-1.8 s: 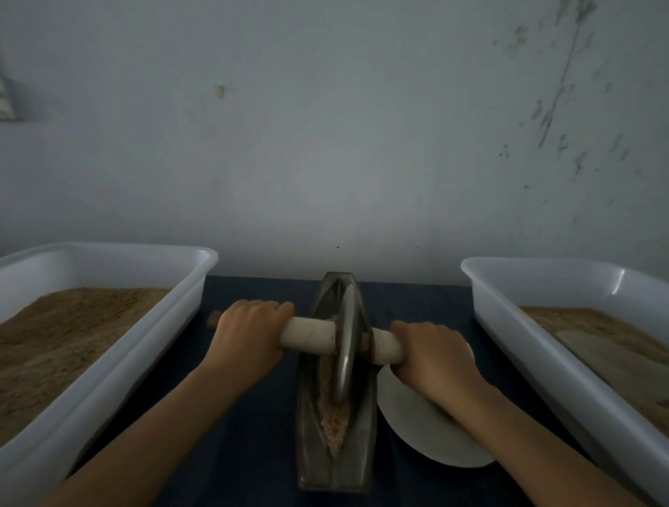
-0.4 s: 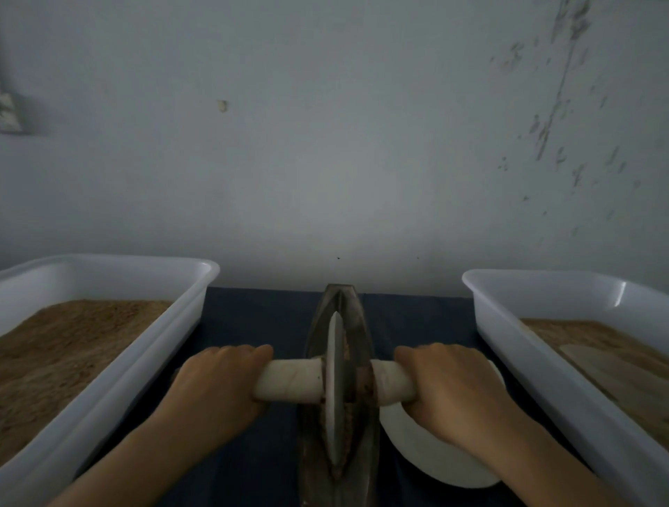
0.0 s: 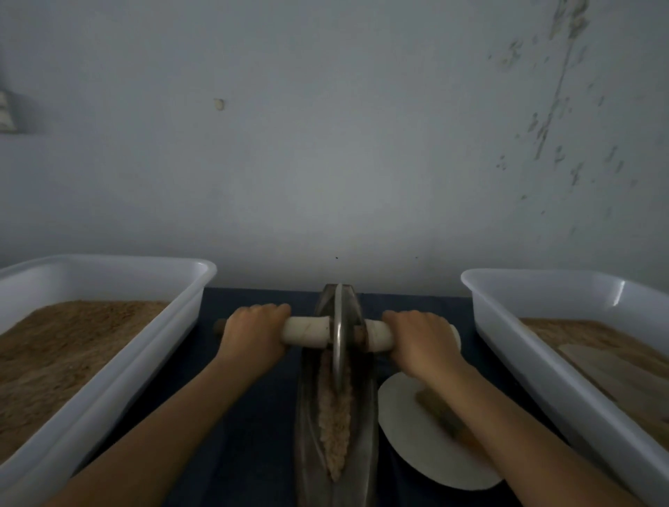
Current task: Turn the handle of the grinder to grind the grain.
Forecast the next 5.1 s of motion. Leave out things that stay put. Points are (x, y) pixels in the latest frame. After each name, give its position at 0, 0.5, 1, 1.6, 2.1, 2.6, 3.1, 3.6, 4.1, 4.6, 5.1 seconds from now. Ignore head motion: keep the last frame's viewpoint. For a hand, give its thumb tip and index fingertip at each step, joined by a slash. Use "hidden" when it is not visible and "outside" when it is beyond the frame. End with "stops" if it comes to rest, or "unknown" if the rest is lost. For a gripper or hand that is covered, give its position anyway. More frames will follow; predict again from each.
metal grinding wheel with wrapped wooden handle: (340, 333) (343, 346) (343, 365) (330, 332) (342, 367) (337, 322) (338, 379) (341, 337) (346, 359) (344, 346) (332, 332)
left hand: (292, 329)/(287, 317) (295, 342)/(294, 322) (291, 358)/(289, 340) (295, 349)/(287, 324) (294, 334)/(285, 362) (284, 309)/(291, 273) (306, 370)/(291, 368) (294, 336)/(291, 318) (294, 354)/(297, 326) (295, 339)/(294, 318) (293, 333)/(288, 315)
right hand: (381, 339)/(384, 328) (385, 355)/(389, 345) (395, 364)/(399, 364) (381, 333)/(381, 322) (387, 365)/(406, 381) (375, 313)/(389, 329) (370, 382)/(407, 390) (376, 346)/(386, 335) (385, 368)/(403, 366) (380, 354)/(391, 347) (370, 334)/(371, 325)

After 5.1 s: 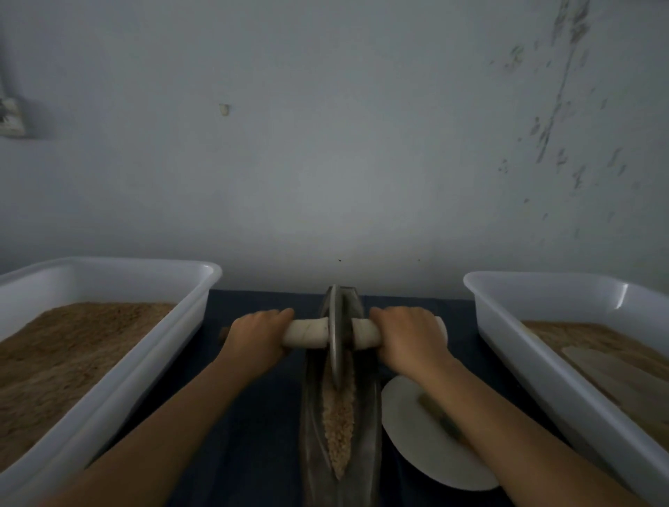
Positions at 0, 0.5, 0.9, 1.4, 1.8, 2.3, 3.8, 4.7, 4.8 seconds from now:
metal grinding wheel with wrapped wooden handle: (336, 333) (353, 369) (345, 326) (345, 373) (343, 339) (349, 366) (349, 366) (341, 381) (342, 385)
left hand: (297, 334)/(292, 317) (288, 392)/(294, 356) (300, 324)/(296, 308) (280, 383)/(293, 359) (292, 347)/(292, 327) (292, 369)/(298, 345) (288, 379)/(289, 365) (282, 397)/(283, 382) (279, 401)/(278, 388)
right hand: (373, 336)/(374, 327) (385, 377)/(400, 378) (376, 329)/(378, 325) (390, 390)/(387, 377) (374, 342)/(377, 336) (391, 386)/(389, 374) (400, 390)/(395, 376) (404, 403)/(401, 384) (407, 411)/(406, 390)

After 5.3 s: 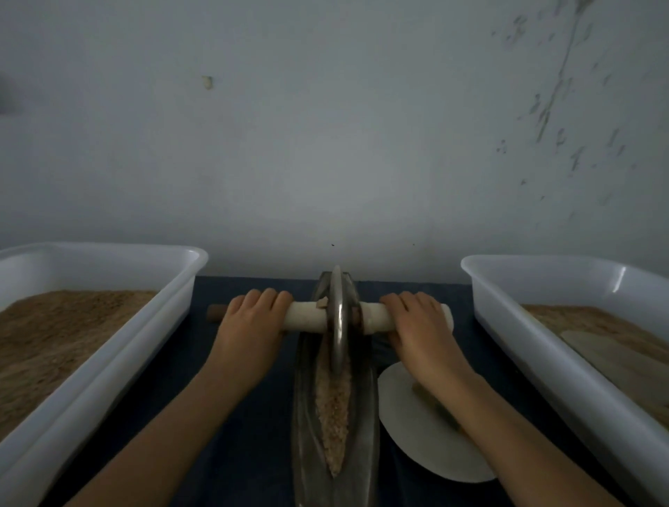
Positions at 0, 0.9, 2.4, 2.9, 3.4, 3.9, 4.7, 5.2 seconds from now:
metal grinding wheel with wrapped wooden handle: (338, 318) (339, 337) (337, 334) (341, 360) (341, 322) (343, 368) (349, 369) (344, 330)
left hand: (291, 330)/(295, 303) (295, 342)/(299, 319) (293, 340)/(296, 314) (290, 366)/(286, 356) (293, 327)/(299, 301) (288, 376)/(293, 355) (297, 366)/(300, 339) (298, 340)/(296, 312)
right hand: (380, 328)/(376, 301) (387, 345)/(385, 328) (388, 337)/(381, 317) (400, 374)/(402, 361) (390, 329)/(381, 306) (415, 394)/(412, 378) (410, 389)/(409, 378) (385, 336)/(390, 326)

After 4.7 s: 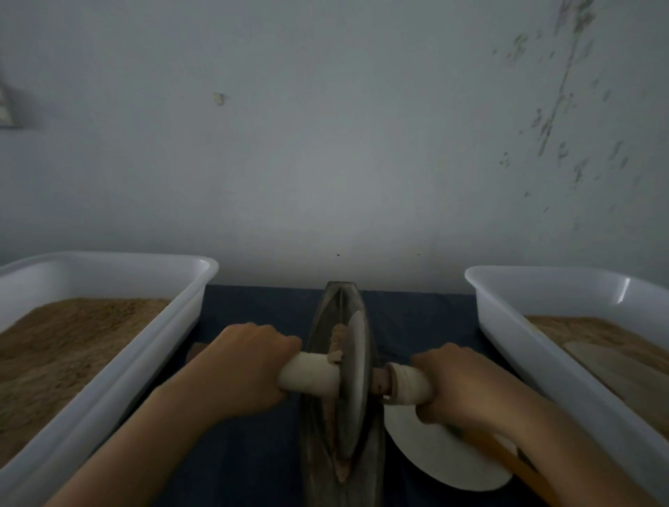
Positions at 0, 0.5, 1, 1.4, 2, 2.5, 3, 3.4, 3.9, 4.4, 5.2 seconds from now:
metal grinding wheel with wrapped wooden handle: (354, 378) (350, 339) (346, 375) (345, 353) (346, 346) (350, 378) (340, 337) (348, 366) (338, 351) (343, 343) (344, 335)
left hand: (304, 374)/(307, 348) (305, 349)/(303, 322) (294, 373)/(300, 351) (303, 350)/(299, 333) (301, 347)/(302, 325) (294, 372)/(299, 352) (301, 339)/(298, 319) (298, 361)/(300, 341) (298, 357)/(294, 340) (303, 345)/(300, 325) (305, 339)/(304, 315)
right hand: (415, 399)/(413, 388) (390, 346)/(395, 336) (411, 389)/(414, 382) (392, 354)/(393, 344) (389, 345)/(391, 337) (408, 391)/(409, 386) (393, 368)/(393, 343) (401, 382)/(406, 378) (379, 353)/(382, 337) (383, 344)/(384, 332) (375, 341)/(379, 323)

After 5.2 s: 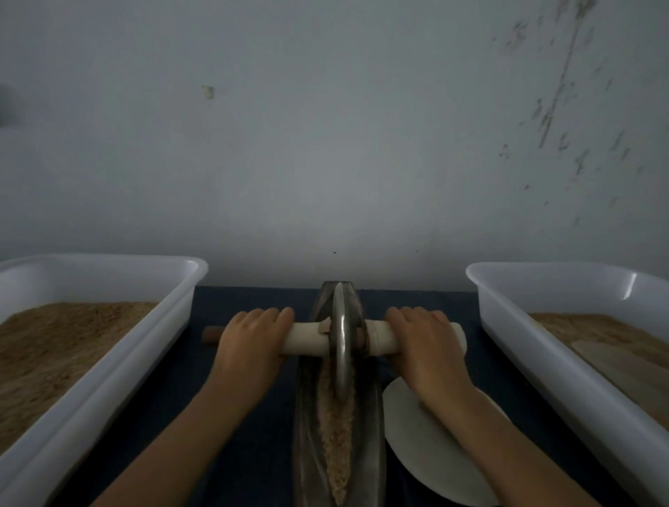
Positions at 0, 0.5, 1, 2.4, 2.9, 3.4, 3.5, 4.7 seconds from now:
metal grinding wheel with wrapped wooden handle: (341, 338) (337, 383) (348, 343) (343, 354) (350, 375) (341, 343) (342, 352) (344, 363)
left hand: (299, 343)/(298, 318) (294, 397)/(301, 365) (308, 339)/(309, 319) (300, 358)/(301, 336) (302, 371)/(307, 348) (303, 350)/(304, 325) (301, 352)/(301, 331) (289, 366)/(296, 343)
right hand: (374, 343)/(378, 325) (389, 394)/(396, 385) (375, 353)/(385, 340) (375, 355)/(382, 348) (393, 399)/(399, 389) (377, 346)/(382, 333) (380, 356)/(386, 348) (392, 379)/(395, 365)

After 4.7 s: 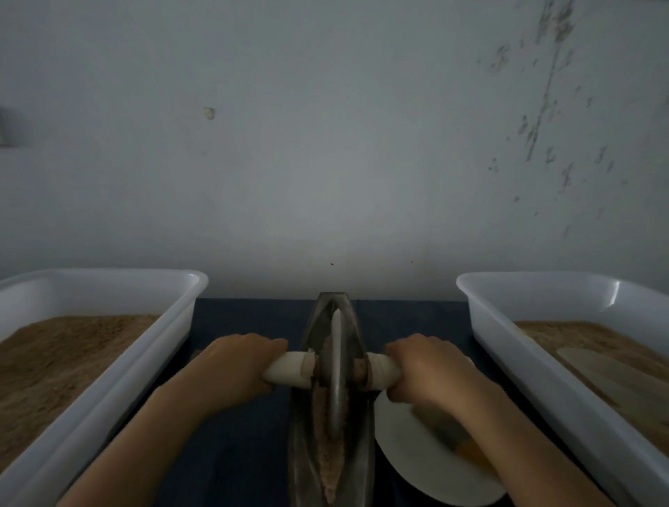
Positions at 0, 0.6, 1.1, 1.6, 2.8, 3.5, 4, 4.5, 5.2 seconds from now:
metal grinding wheel with wrapped wooden handle: (338, 371) (341, 353) (343, 391) (341, 357) (339, 345) (338, 379) (337, 351) (334, 383) (336, 359)
left hand: (285, 375)/(292, 352) (302, 351)/(305, 330) (291, 387)/(301, 364) (300, 358)/(305, 330) (297, 350)/(301, 327) (286, 389)/(294, 367) (294, 357)/(296, 334) (279, 402)/(294, 379) (292, 364)/(293, 343)
right hand: (383, 386)/(386, 373) (365, 357)/(369, 346) (384, 416)/(390, 400) (366, 366)/(371, 359) (365, 356)/(371, 340) (375, 398)/(374, 383) (369, 356)/(373, 347) (380, 407)/(388, 395) (371, 366)/(374, 358)

